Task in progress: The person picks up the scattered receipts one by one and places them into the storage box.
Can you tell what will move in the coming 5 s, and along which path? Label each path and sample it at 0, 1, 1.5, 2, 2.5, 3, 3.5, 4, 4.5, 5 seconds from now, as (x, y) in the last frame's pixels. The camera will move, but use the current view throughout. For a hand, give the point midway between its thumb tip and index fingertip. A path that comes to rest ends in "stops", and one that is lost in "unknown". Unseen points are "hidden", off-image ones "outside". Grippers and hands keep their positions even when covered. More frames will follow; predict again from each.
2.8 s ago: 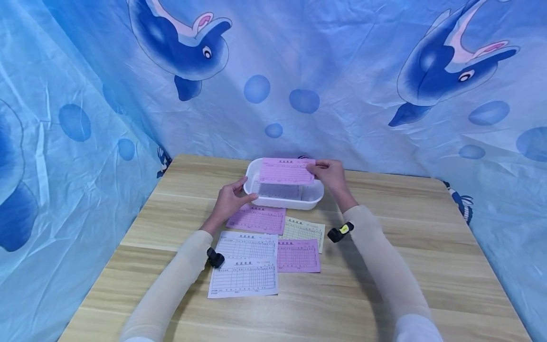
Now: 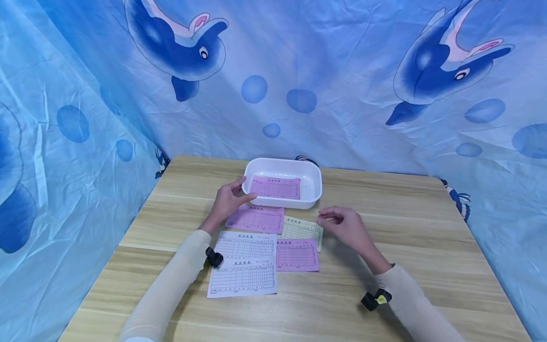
pink receipt: (296, 255) (296, 255) (295, 257) (294, 258) (296, 254) (298, 250) (304, 241) (307, 227) (305, 208) (302, 184)
right hand: (314, 220) (308, 243) (307, 247) (307, 249) (308, 246) (312, 239) (323, 229) (329, 217) (329, 199) (327, 176)

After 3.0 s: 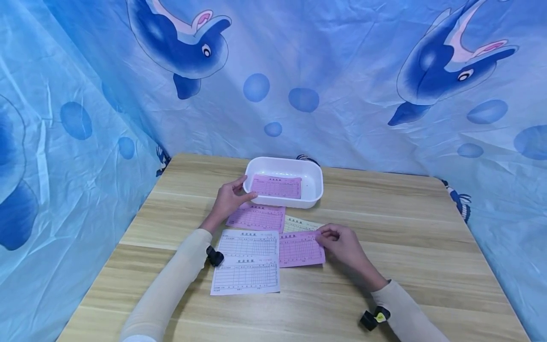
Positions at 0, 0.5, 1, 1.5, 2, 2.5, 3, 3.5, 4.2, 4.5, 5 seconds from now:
pink receipt: (299, 249) (305, 240) (308, 227) (306, 208) (304, 183) (294, 174) (283, 175) (277, 182) (276, 187) stops
right hand: (313, 239) (324, 228) (331, 216) (330, 199) (329, 176) (314, 166) (302, 167) (293, 171) (295, 164) (300, 162) (297, 189)

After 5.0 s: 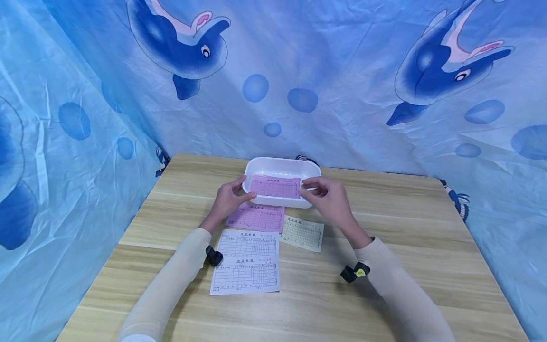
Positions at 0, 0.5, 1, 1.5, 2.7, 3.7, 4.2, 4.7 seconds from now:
white receipt: (245, 276) (245, 276) (245, 276) (245, 276) (248, 275) (265, 263) (276, 239) (285, 199)
right hand: (296, 188) (279, 226) (269, 249) (267, 260) (269, 263) (285, 249) (299, 224) (311, 191)

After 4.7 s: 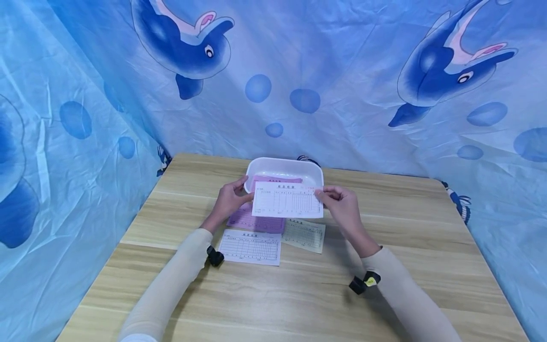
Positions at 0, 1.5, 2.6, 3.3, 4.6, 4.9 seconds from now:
white receipt: (287, 199) (279, 178) (277, 187) stops
right hand: (313, 191) (296, 168) (301, 159) (295, 182) (273, 236) (273, 239)

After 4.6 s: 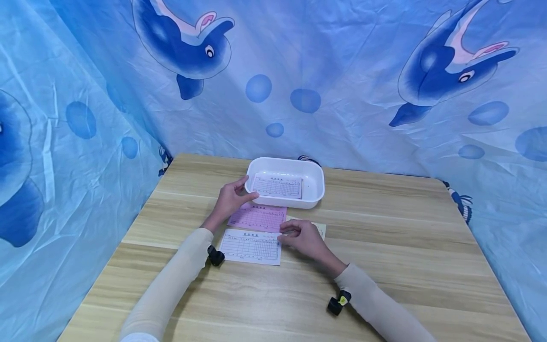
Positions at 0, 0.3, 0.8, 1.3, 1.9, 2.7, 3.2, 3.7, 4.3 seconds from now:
white receipt: (250, 247) (250, 247) (250, 247) (250, 247) (254, 244) (269, 237) (275, 220) (282, 194) (287, 172)
right hand: (273, 236) (273, 239) (271, 240) (268, 241) (271, 238) (287, 228) (294, 212) (304, 189) (307, 168)

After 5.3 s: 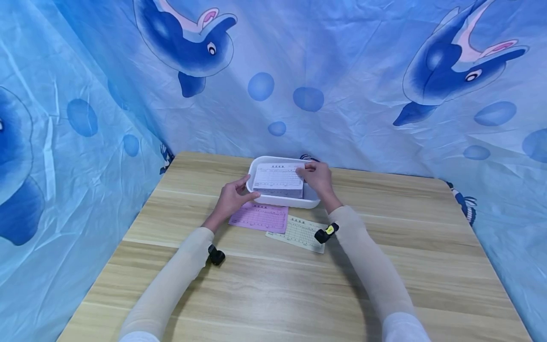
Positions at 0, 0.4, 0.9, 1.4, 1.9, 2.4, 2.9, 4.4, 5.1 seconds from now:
pink receipt: (260, 218) (260, 218) (260, 218) (260, 218) (260, 218) (260, 218) (260, 218) (260, 224) (261, 231)
right hand: (294, 169) (290, 171) (289, 171) (297, 166) (299, 177) (293, 197) (287, 211) (278, 215) (279, 218)

